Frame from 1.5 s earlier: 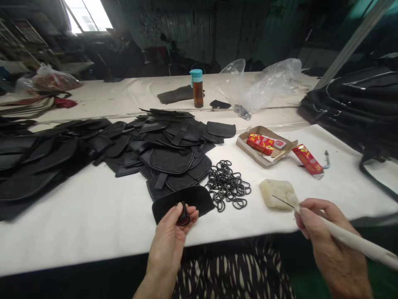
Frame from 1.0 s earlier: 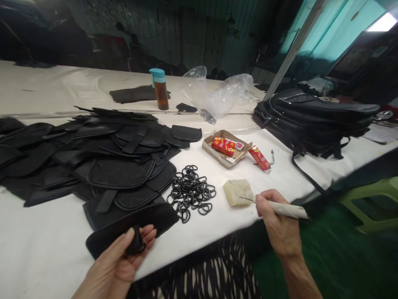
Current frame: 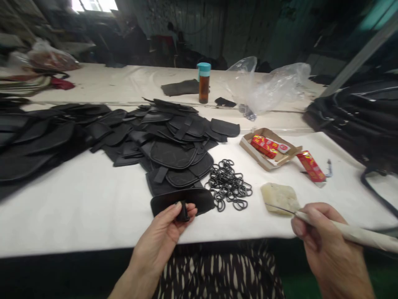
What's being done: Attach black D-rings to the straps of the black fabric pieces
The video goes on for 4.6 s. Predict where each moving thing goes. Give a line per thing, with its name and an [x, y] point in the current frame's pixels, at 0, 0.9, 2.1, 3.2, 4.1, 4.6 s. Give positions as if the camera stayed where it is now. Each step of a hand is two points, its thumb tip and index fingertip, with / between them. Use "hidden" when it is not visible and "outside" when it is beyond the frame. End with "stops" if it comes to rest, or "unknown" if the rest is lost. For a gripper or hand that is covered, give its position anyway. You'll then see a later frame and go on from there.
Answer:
awl with white wrapped handle: [342, 232] [228, 216] [231, 246] [265, 242] [260, 237] [265, 241]
black fabric piece with strap: [182, 203] [179, 208] [178, 210] [115, 176] hidden hidden
left hand: [182, 207]/[185, 205] [180, 210]/[186, 211] [177, 209]/[181, 215] [108, 185]/[115, 174] [171, 217]/[192, 201] [180, 206]/[196, 205]
right hand: [304, 207]/[305, 222] [208, 206]/[211, 216] [203, 232]/[206, 240] [236, 223]/[240, 220] [233, 218]/[238, 221] [234, 224]/[238, 228]

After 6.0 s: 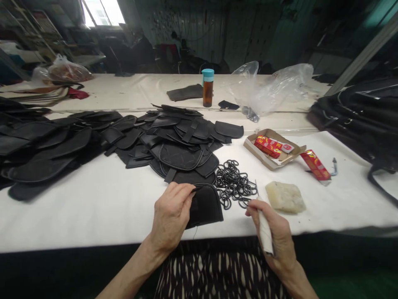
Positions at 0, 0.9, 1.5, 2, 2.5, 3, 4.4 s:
awl with white wrapped handle: [264, 228] [240, 213] [213, 203] [210, 209] [215, 210] [223, 205] [209, 237]
black fabric piece with strap: [203, 205] [204, 221] [201, 225] [198, 228] [201, 230] [203, 227] [188, 216]
black D-ring: hidden hidden [204, 192] [200, 194] [201, 201] hidden hidden
left hand: [195, 193]/[200, 193] [198, 195]/[201, 202] [202, 199]/[207, 208] [200, 199]/[204, 199] [201, 202]/[207, 199] [193, 208]/[192, 206] unknown
right hand: [251, 210]/[247, 205] [230, 201]/[233, 203] [209, 192]/[203, 193] [207, 197]/[203, 205] [208, 199]/[210, 197] [207, 196]/[216, 195] [200, 220]/[203, 225]

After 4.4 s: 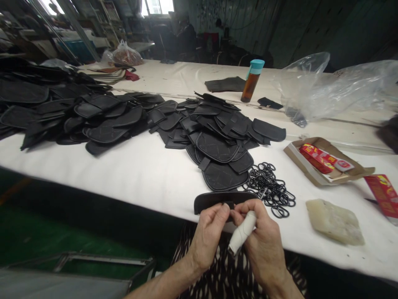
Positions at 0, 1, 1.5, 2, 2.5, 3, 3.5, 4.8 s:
awl with white wrapped handle: [244, 230] [247, 233] [261, 213] [260, 213] [260, 214] [280, 216] hidden outside
black fabric piece with strap: [224, 203] [225, 203] [224, 203] [225, 201] [226, 201] [227, 202] [227, 197] [231, 188]
right hand: [235, 211]/[237, 216] [241, 214]/[243, 220] [243, 192]/[253, 200] [243, 195]/[253, 202] [243, 195]/[253, 203] [257, 201]/[267, 202] unknown

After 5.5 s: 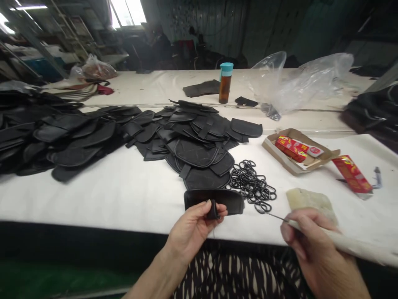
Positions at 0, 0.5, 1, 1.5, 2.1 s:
awl with white wrapped handle: [339, 241] [270, 226] [261, 224] [247, 249] [261, 261]
right hand: [297, 214]/[293, 227] [240, 208]/[239, 218] [232, 207]/[230, 219] [221, 227]/[217, 231] [239, 242]/[238, 246]

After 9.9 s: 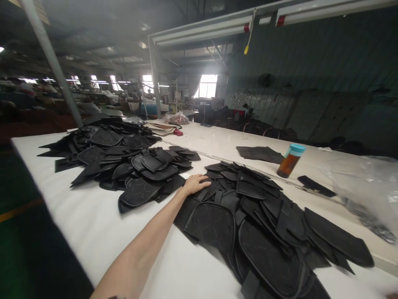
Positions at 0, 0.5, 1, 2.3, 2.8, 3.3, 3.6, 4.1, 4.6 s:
black fabric piece with strap: [210, 230] [210, 230] [210, 230] [210, 230] [210, 230] [210, 230] [253, 282] [222, 288] outside
black fabric piece with strap: [200, 194] [208, 209] [218, 225] [233, 257] [239, 264] stops
left hand: [208, 183]/[207, 178] [213, 196]/[207, 191] [219, 211]/[208, 205] [215, 245]/[212, 232] [208, 296]/[202, 267] outside outside outside outside

